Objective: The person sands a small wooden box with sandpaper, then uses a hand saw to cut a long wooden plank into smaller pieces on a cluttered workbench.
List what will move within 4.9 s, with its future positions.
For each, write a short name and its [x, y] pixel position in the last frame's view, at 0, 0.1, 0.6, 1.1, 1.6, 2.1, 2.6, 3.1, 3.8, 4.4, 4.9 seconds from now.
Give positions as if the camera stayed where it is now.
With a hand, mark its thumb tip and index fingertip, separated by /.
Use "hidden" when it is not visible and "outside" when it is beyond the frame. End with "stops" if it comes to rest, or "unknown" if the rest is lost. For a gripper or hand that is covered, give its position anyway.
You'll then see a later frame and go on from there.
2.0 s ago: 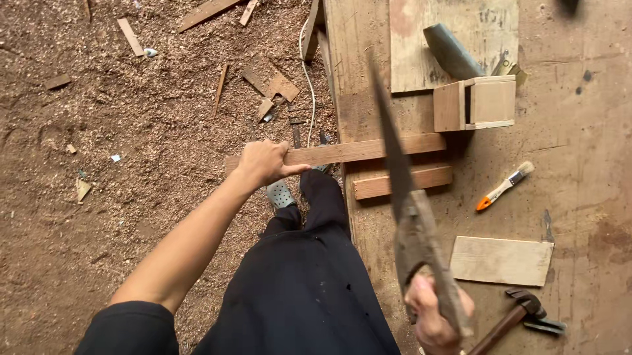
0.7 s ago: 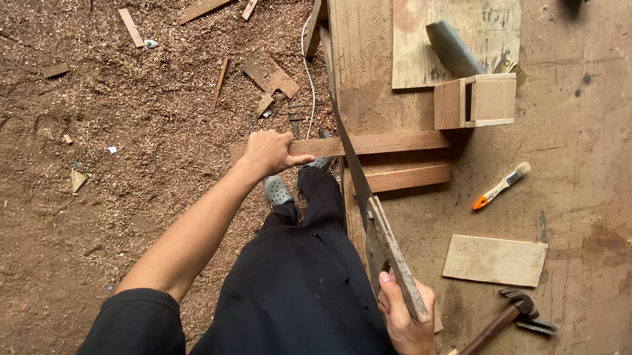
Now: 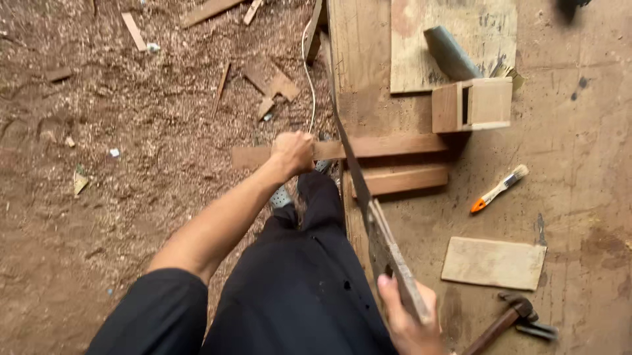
hand saw with wooden handle: [367, 202] [366, 208] [364, 208] [359, 202] [357, 198] [354, 196] [347, 175] [338, 176] [348, 223] [357, 228] [355, 235]
long wooden plank: [341, 149] [340, 150] [336, 149] [340, 148] [340, 151] [336, 151] [334, 152] [330, 163] [326, 168] [329, 158] [329, 157]
left hand: [301, 151]/[297, 155] [300, 156]/[296, 158] [300, 154]/[294, 154] [298, 153]/[294, 155] [301, 162]/[295, 160] [301, 164]/[295, 159] [296, 164]/[291, 164] [294, 173]/[290, 172] [293, 180]/[288, 172] [290, 164]/[287, 167] [291, 166]/[288, 163]
right hand: [385, 284]/[388, 301] [381, 287]/[386, 304] [374, 274]/[381, 295] [365, 270]/[370, 286] [364, 268]/[372, 289] [366, 271]/[367, 275] [355, 238]/[359, 250] [333, 220]/[342, 235] [349, 233]/[353, 246] [360, 267]/[366, 282] [355, 259]/[363, 275]

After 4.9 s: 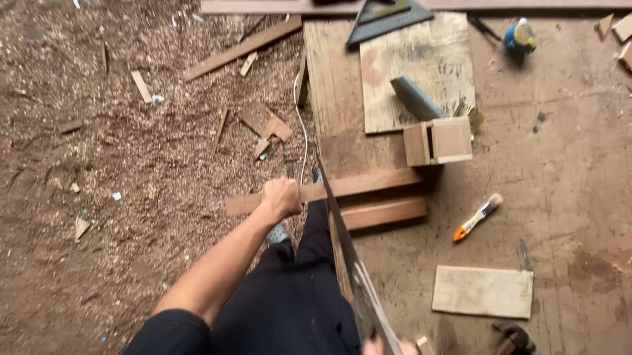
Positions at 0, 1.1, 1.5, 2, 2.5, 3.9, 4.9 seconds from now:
hand saw with wooden handle: [353, 261] [364, 268] [354, 267] [352, 269] [327, 180] [350, 255] [321, 208]
left hand: [290, 200]/[288, 198] [292, 206]/[283, 192] [295, 205]/[278, 199] [308, 194]/[284, 199] stops
right hand: [354, 285]/[363, 300] [390, 352]/[401, 352] outside [365, 351]/outside [338, 221]/[337, 235] [364, 329]/[369, 340] [320, 259]/[324, 274]

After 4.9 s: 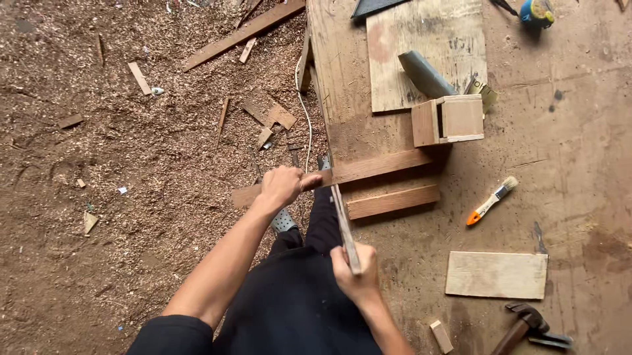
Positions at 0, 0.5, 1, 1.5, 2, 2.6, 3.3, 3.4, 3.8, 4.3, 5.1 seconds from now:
hand saw with wooden handle: [337, 197] [349, 218] [350, 208] [342, 176] [365, 251] [347, 188] [336, 178] [341, 185] [360, 249] [343, 190] [342, 180]
left hand: [320, 181]/[293, 190] [321, 176]/[295, 184] [322, 178]/[298, 184] [314, 193]/[300, 183] [312, 190]/[301, 180] [325, 176]/[305, 174] [324, 176]/[299, 177] stops
right hand: [338, 249]/[343, 264] [367, 287]/[366, 291] [369, 286]/[370, 288] [348, 228]/[351, 246] [380, 324]/[383, 323] [343, 220]/[351, 238] [331, 202]/[337, 218] [335, 214]/[341, 229] [375, 321]/[379, 325] [343, 229]/[347, 243] [339, 209]/[340, 221]

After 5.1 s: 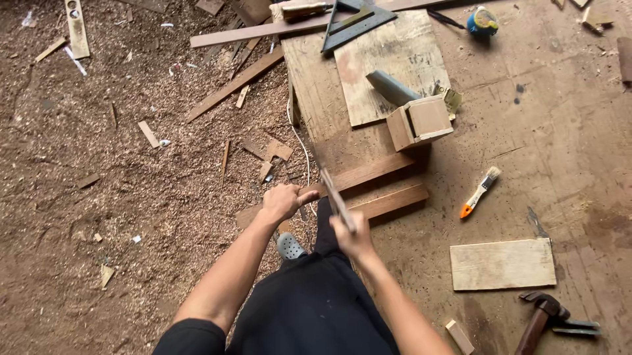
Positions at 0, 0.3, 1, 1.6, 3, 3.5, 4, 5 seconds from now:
hand saw with wooden handle: [332, 191] [364, 260] [339, 213] [327, 182] [356, 262] [336, 201] [329, 197] [322, 180]
right hand: [333, 218]/[336, 230] [382, 325]/[390, 334] [356, 277]/[361, 286] [329, 215]/[336, 229] [369, 320]/[375, 331] [344, 253]/[354, 265] [334, 237]/[341, 253] [329, 213]/[336, 228]

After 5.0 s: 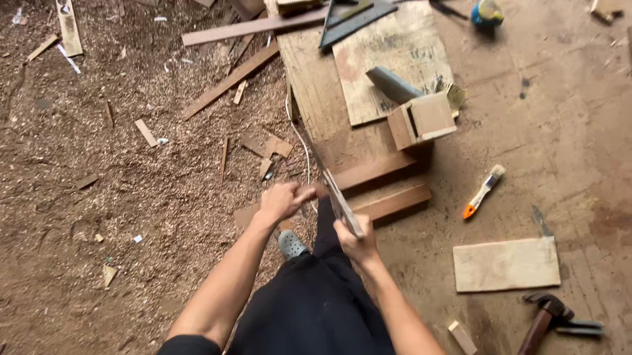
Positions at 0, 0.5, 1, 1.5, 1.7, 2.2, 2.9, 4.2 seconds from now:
hand saw with wooden handle: [331, 185] [356, 243] [341, 213] [340, 198] [333, 194] [346, 225] [347, 225] [347, 231]
left hand: [315, 192]/[299, 193] [316, 192]/[299, 198] [318, 196]/[296, 204] [318, 200]/[294, 206] [320, 207]/[294, 204] [317, 203]/[291, 202] [315, 200]/[290, 199] [310, 198]/[284, 197]
right hand: [337, 219]/[344, 235] [376, 312]/[380, 324] [356, 271]/[368, 286] [354, 243]/[361, 257] [345, 233]/[353, 249] [365, 285]/[374, 299] [366, 287]/[378, 302] [369, 301]/[379, 313]

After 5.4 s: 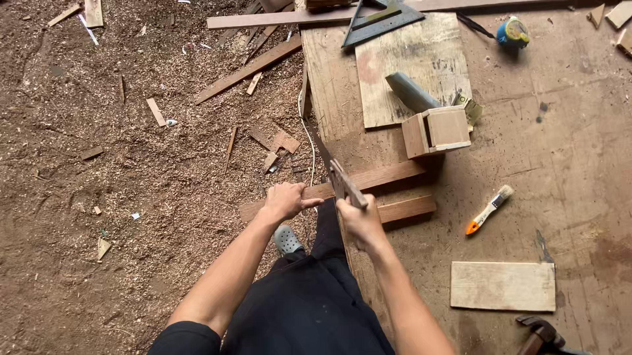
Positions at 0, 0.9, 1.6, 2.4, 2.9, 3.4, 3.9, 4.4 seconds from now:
hand saw with wooden handle: [337, 173] [351, 209] [360, 238] [362, 249] [344, 216] [335, 193] [357, 240] [346, 206]
right hand: [340, 210]/[344, 220] [358, 257]/[358, 262] [370, 300]/[380, 317] [379, 318]/[390, 331] [355, 273]/[365, 288] [327, 216]/[334, 231] [372, 310]/[381, 321] [352, 252]/[356, 264]

